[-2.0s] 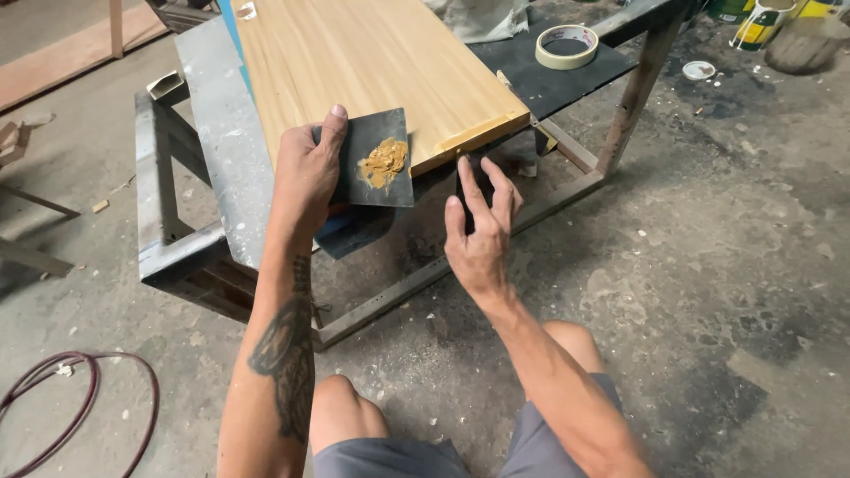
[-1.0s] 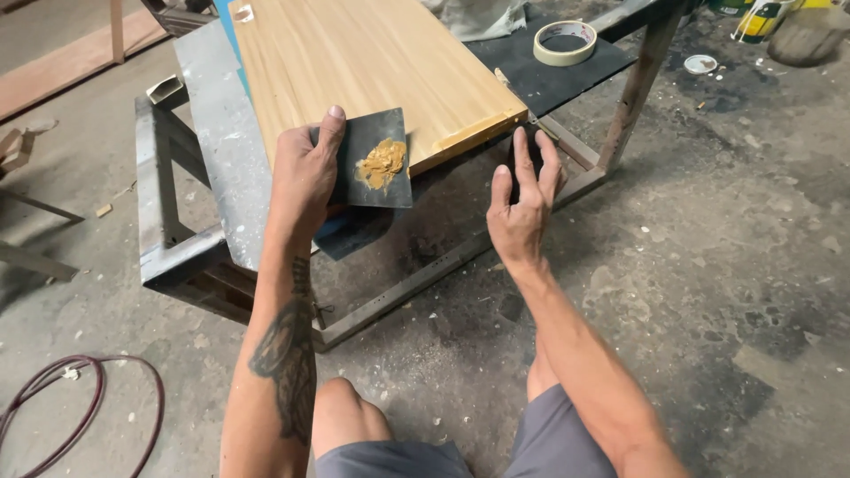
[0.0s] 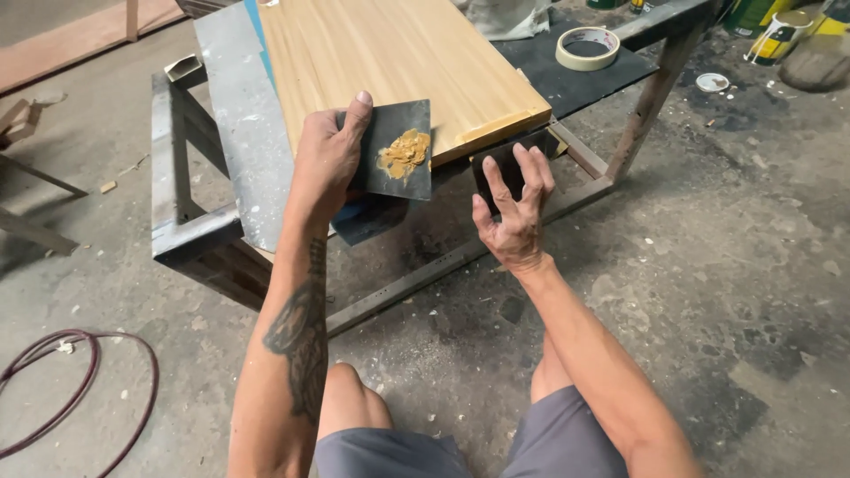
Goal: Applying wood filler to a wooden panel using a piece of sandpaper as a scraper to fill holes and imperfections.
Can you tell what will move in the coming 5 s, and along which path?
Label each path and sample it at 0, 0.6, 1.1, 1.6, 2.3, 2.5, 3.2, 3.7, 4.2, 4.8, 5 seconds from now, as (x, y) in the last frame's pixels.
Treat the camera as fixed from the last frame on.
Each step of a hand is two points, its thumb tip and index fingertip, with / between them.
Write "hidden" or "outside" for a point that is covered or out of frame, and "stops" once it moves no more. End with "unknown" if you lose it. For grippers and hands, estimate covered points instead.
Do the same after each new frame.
metal scraper with yellow wood filler: (390, 150) (392, 149) (388, 149) (428, 218) (455, 247) (452, 243) (383, 132) stops
plain dark metal scraper: (511, 169) (509, 194) (470, 208) (502, 257) (537, 266) (515, 276) (564, 140) (557, 144) (557, 156) (516, 169) (542, 163)
left hand: (363, 98)/(371, 146) (363, 101)/(368, 143) (360, 101)/(367, 142) (391, 182)/(414, 194) (451, 219)/(456, 207) (445, 212)/(452, 204) (370, 79)/(374, 118) (373, 85)/(377, 125) (367, 93)/(371, 132) (375, 89)/(377, 130) (367, 91)/(370, 130)
right hand: (476, 194)/(485, 159) (487, 202)/(505, 165) (449, 215)/(457, 178) (495, 294)/(476, 246) (521, 289)/(509, 254) (498, 304)/(485, 272) (530, 162)/(537, 126) (523, 165)/(528, 131) (527, 167)/(543, 131) (490, 179)/(500, 145) (514, 174)/(530, 138)

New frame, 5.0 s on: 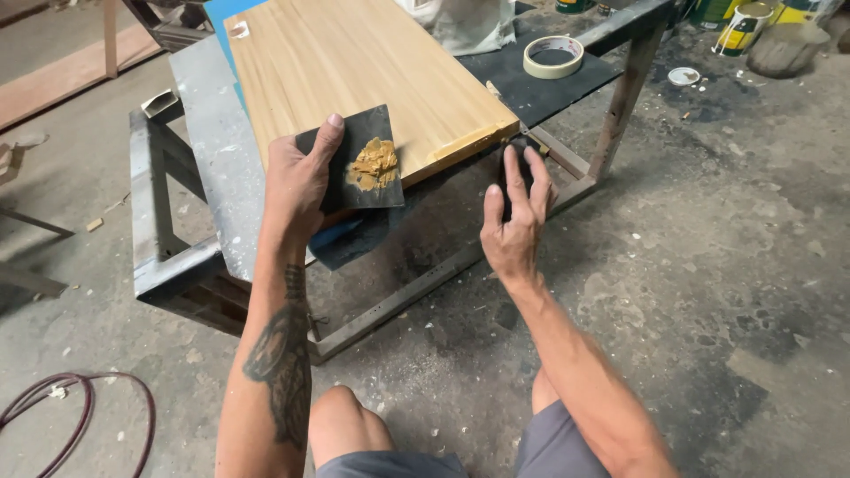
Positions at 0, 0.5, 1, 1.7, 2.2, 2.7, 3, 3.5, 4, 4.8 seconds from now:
plain dark metal scraper: (519, 173) (478, 185) (521, 176) (518, 170) (466, 189) (480, 183) (483, 162) (489, 191) (467, 185) (467, 189)
left hand: (339, 116)/(345, 154) (342, 115)/(349, 154) (342, 113)/(349, 151) (342, 117)/(348, 153) (345, 121)/(350, 156) (344, 117)/(350, 153) (338, 116)/(312, 166) (340, 115)/(322, 162) (343, 116)/(334, 160) (335, 114)/(325, 159)
right hand: (493, 186)/(504, 150) (454, 193)/(461, 155) (487, 193)/(501, 157) (497, 183)/(511, 147) (443, 198)/(454, 162) (452, 207)/(459, 171) (457, 189)/(461, 155) (463, 207)/(471, 172) (441, 194)/(453, 159) (433, 214)/(440, 180)

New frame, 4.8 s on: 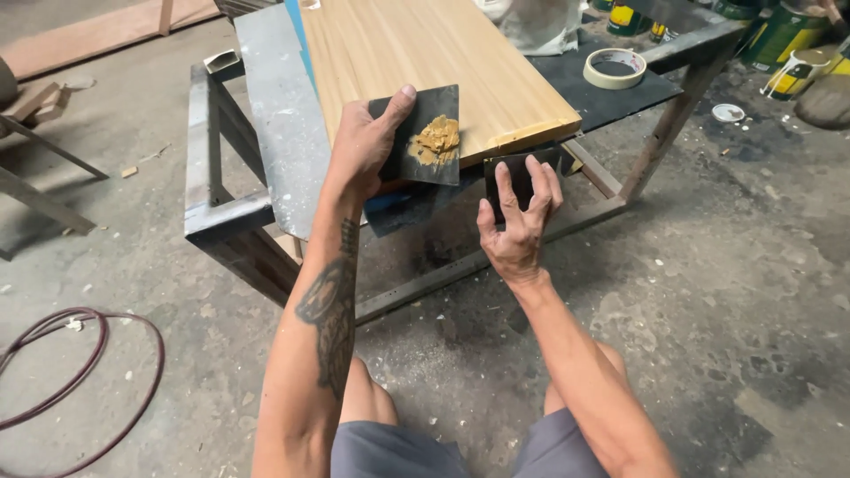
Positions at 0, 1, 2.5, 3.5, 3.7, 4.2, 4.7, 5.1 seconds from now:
metal scraper with yellow wood filler: (418, 135) (417, 136) (399, 329) outside outside outside outside hidden
plain dark metal scraper: (522, 179) (483, 200) (536, 271) outside outside outside outside outside
left hand: (414, 86)/(395, 128) (415, 86)/(387, 133) (378, 322)/(373, 307) outside outside outside unknown
right hand: (484, 199)/(498, 166) (462, 202)/(477, 169) (518, 218)/(502, 224) outside outside outside outside unknown

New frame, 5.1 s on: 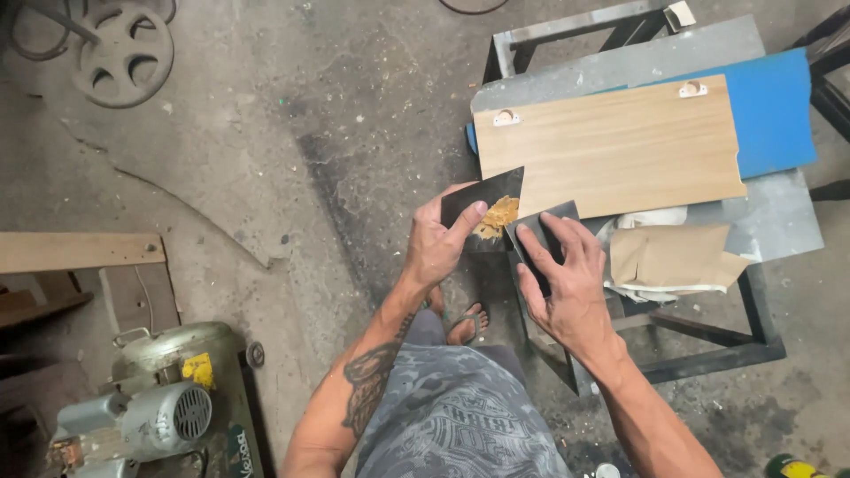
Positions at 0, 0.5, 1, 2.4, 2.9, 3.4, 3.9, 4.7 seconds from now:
metal scraper with yellow wood filler: (485, 210) (433, 236) (492, 166) (527, 172) (527, 171) (443, 197) (458, 233) (475, 232)
plain dark metal scraper: (545, 235) (478, 288) (513, 240) (506, 229) (503, 238) (527, 234) (516, 211) (515, 207)
left hand: (484, 205)/(490, 189) (427, 227)/(426, 225) (475, 148)/(467, 161) (521, 153)/(511, 166) (522, 153)/(508, 164) (433, 186)/(443, 189) (450, 221)/(453, 220) (471, 220)/(475, 216)
right hand: (519, 266)/(519, 233) (469, 314)/(462, 289) (496, 251)/(498, 233) (497, 233)/(501, 221) (493, 243)/(494, 228) (513, 246)/(512, 231) (500, 223)/(501, 206) (499, 219)/(500, 202)

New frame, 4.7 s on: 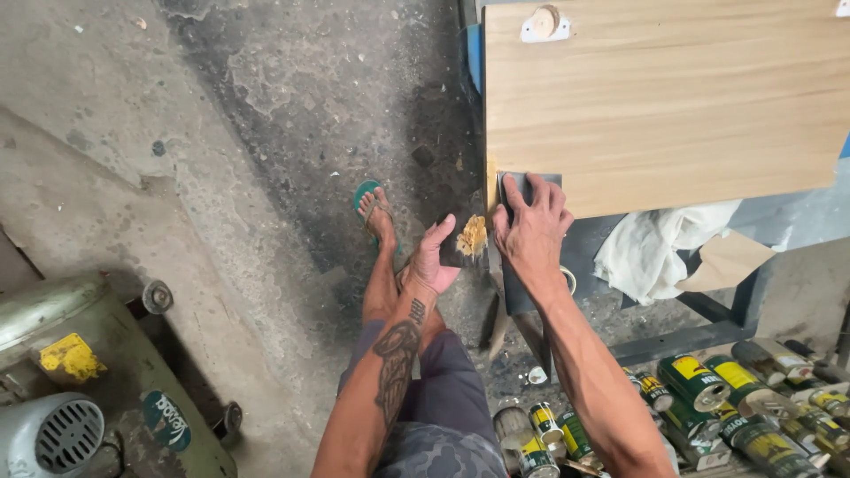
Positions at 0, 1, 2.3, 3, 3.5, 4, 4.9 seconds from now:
metal scraper with yellow wood filler: (465, 236) (467, 232) (378, 207) (482, 262) (484, 257) stops
plain dark metal scraper: (530, 195) (530, 194) (451, 213) (521, 143) (496, 134) (507, 130) (507, 139)
left hand: (460, 218)/(466, 205) (461, 215)/(464, 206) (368, 196)/(365, 178) (470, 244)/(457, 231) (470, 239)/(455, 226) (476, 236)/(467, 227) (461, 246)/(462, 238)
right hand: (501, 210)/(505, 181) (502, 209)/(505, 181) (437, 252)/(426, 215) (531, 183)/(505, 167) (507, 165)/(479, 164) (520, 166)/(491, 161) (511, 176)/(480, 163)

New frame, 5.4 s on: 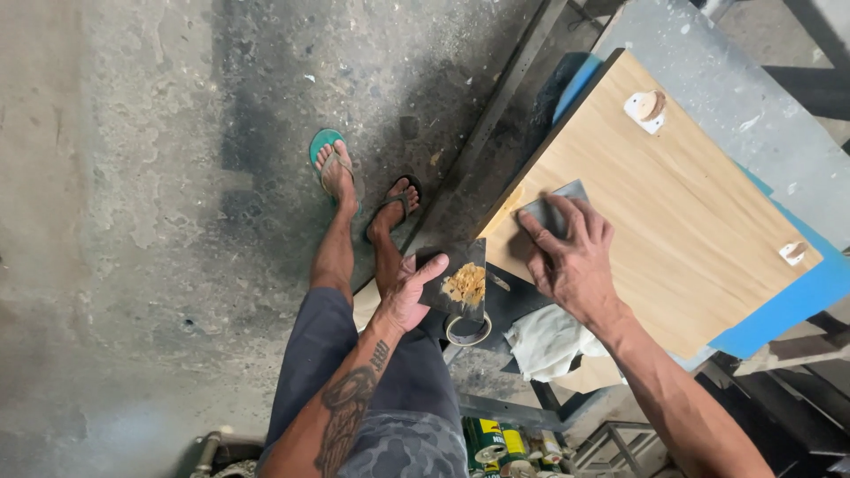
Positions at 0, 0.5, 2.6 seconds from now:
metal scraper with yellow wood filler: (454, 279) (453, 276) (592, 6)
plain dark metal scraper: (554, 214) (564, 195) (476, 273)
left hand: (437, 255)/(440, 246) (439, 252)/(443, 242) outside
right hand: (533, 248)/(517, 216) (540, 231)/(533, 197) (457, 250)/(488, 240)

